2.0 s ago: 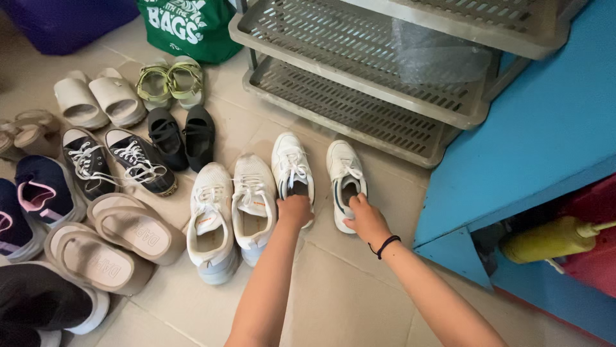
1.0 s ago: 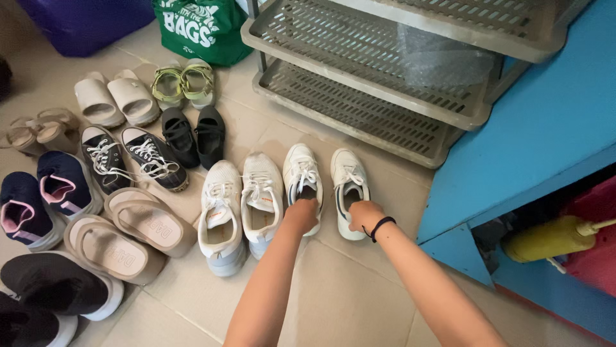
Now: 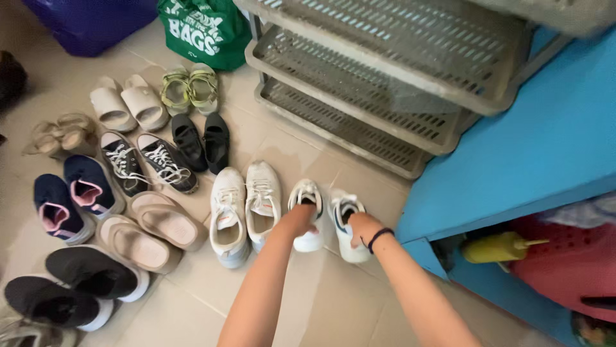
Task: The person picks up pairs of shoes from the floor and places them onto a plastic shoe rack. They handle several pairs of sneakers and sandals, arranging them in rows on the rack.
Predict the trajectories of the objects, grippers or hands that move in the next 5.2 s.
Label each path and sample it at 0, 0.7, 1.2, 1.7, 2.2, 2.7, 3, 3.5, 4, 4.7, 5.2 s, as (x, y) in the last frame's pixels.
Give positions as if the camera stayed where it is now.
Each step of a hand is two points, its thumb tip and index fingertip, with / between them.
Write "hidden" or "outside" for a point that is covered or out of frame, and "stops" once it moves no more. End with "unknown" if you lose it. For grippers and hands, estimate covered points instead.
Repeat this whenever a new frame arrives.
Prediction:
white sneaker with dark stripe: (306, 212) (276, 243) (223, 255) (215, 236) (199, 198) (149, 223) (151, 232) (142, 217) (170, 166) (183, 56) outside
white sneaker with dark stripe: (348, 225) (359, 259) (339, 264) (334, 247) (341, 205) (314, 238) (303, 254) (305, 216) (293, 165) (298, 76) (295, 41)
left hand: (314, 234)/(313, 212) (296, 267)/(288, 233) (253, 286)/(242, 240) (219, 301)/(233, 219) (199, 302)/(197, 241) (140, 320)/(150, 245) (126, 323)/(147, 241) (144, 268)/(161, 195) (182, 205)/(179, 152) (192, 100)/(197, 53) (182, 39)/outside
right hand: (356, 247)/(355, 231) (364, 289)/(365, 261) (333, 306)/(351, 264) (346, 292)/(355, 261) (347, 273)/(359, 245) (336, 284)/(347, 251) (330, 312)/(338, 270) (332, 261)/(330, 224) (318, 199)/(319, 173) (322, 106)/(322, 82) (312, 72)/(315, 41)

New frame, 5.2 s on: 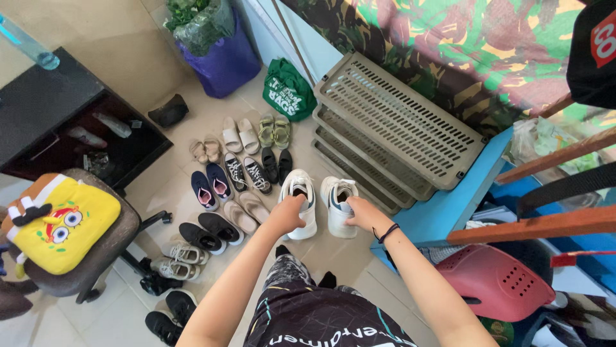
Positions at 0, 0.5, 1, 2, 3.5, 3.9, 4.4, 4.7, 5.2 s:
white sneaker with dark stripe: (299, 201) (290, 170) (284, 137) (289, 95) (304, 74) (300, 76) (300, 74) (305, 70) (322, 62)
white sneaker with dark stripe: (340, 205) (324, 160) (305, 116) (315, 38) (369, 28) (369, 45) (366, 44) (365, 27) (363, 18)
left hand: (303, 225)/(303, 202) (290, 190)/(294, 168) (282, 162)/(286, 143) (288, 119)/(291, 101) (301, 105)/(306, 87) (297, 108)/(301, 90) (296, 110)/(301, 94) (300, 106)/(305, 91) (308, 93)/(314, 86)
right hand: (345, 223)/(349, 206) (334, 193)/(337, 178) (323, 170)/(327, 156) (326, 123)/(331, 113) (354, 108)/(359, 99) (354, 117)/(356, 112) (352, 118)/(352, 108) (343, 114)/(350, 102) (345, 112)/(352, 105)

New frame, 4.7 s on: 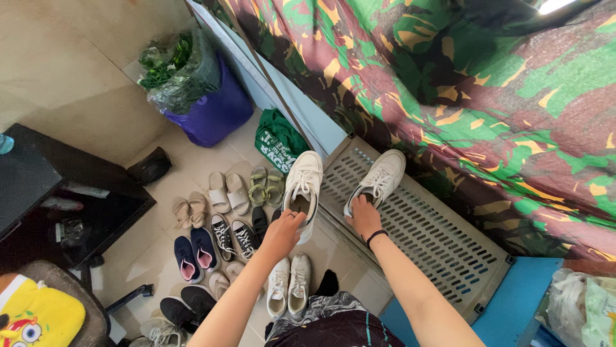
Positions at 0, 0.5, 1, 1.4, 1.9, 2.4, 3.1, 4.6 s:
white sneaker with dark stripe: (302, 192) (322, 178) (343, 165) (353, 166) stops
left hand: (296, 236)/(302, 220) (306, 214)/(313, 208) (316, 202)/(324, 197) (325, 203)/(331, 199) (328, 204)/(333, 200) (388, 186)/(378, 183) (330, 211)/(332, 203) (326, 216)/(331, 201)
right hand: (347, 218)/(355, 205) (349, 222)/(357, 214) (360, 227)/(369, 220) (361, 234)/(371, 229) (365, 244)/(374, 240) (363, 213)/(328, 223) (360, 228)/(365, 213) (352, 227)/(356, 210)

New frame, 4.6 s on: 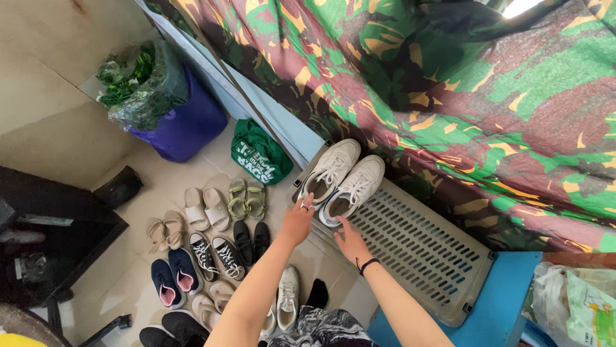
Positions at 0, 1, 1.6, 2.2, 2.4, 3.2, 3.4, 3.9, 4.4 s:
white sneaker with dark stripe: (329, 173) (345, 158) stops
white sneaker with dark stripe: (353, 190) (367, 176) stops
left hand: (308, 226)/(312, 210) (277, 264)/(274, 257) (252, 296)/(246, 292) (247, 329)/(240, 324) (250, 342)/(244, 335) outside outside outside outside
right hand: (335, 234)/(338, 217) (321, 261)/(325, 239) (297, 287)/(298, 265) (299, 314)/(298, 294) (302, 323)/(300, 303) outside/(331, 337) outside/(332, 342) outside/(329, 345) outside

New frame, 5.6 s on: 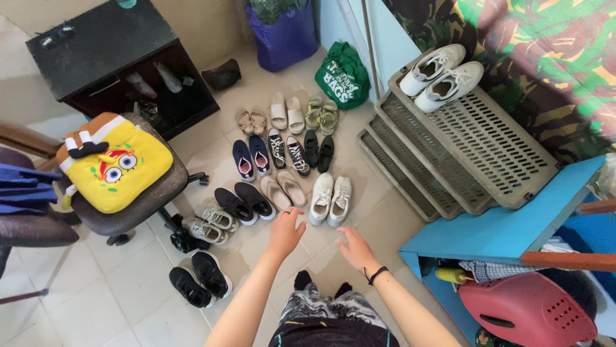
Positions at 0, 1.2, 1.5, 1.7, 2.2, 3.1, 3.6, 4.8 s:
white sneaker with pale blue sole: (321, 199) (321, 199) (321, 199) (321, 199) (321, 199) (319, 207) (319, 211) (313, 232)
white sneaker with pale blue sole: (340, 200) (340, 200) (340, 200) (340, 200) (340, 200) (340, 208) (342, 214) (344, 239)
left hand: (304, 223)/(301, 214) (315, 235)/(313, 228) (321, 238)/(320, 231) (322, 241)/(321, 233) (316, 244)/(316, 237) (317, 240)/(319, 237) (317, 243)/(321, 239) (312, 257)/(317, 254)
right hand: (338, 243)/(339, 231) (345, 254)/(347, 242) (341, 259)/(343, 246) (341, 261)/(343, 246) (342, 259)/(345, 245) (334, 248)/(335, 238) (338, 242)/(341, 244) (349, 257)/(351, 246)

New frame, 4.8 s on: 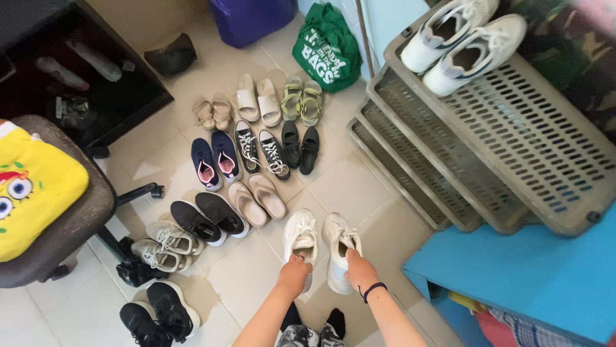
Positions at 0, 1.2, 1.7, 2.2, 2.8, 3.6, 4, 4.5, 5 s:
white sneaker with pale blue sole: (300, 246) (289, 307) (299, 290) (296, 276) (308, 260) (336, 212) (378, 160) (431, 117) (464, 98)
white sneaker with pale blue sole: (341, 251) (354, 310) (368, 305) (375, 291) (386, 277) (412, 235) (453, 182) (504, 145) (542, 128)
left hand: (301, 275)/(308, 271) (293, 295)/(292, 278) (296, 280)/(296, 248) (293, 275)/(295, 249) (295, 272)/(297, 247) (314, 239)/(317, 216) (339, 208)/(344, 183) (372, 186)/(376, 161) (389, 178)/(396, 152)
right hand: (348, 273)/(350, 259) (345, 296)/(357, 267) (358, 289)/(359, 263) (366, 288)/(374, 268) (369, 284)/(380, 264) (384, 256)/(393, 234) (406, 225)/(416, 205) (436, 207)/(450, 187) (453, 198)/(471, 179)

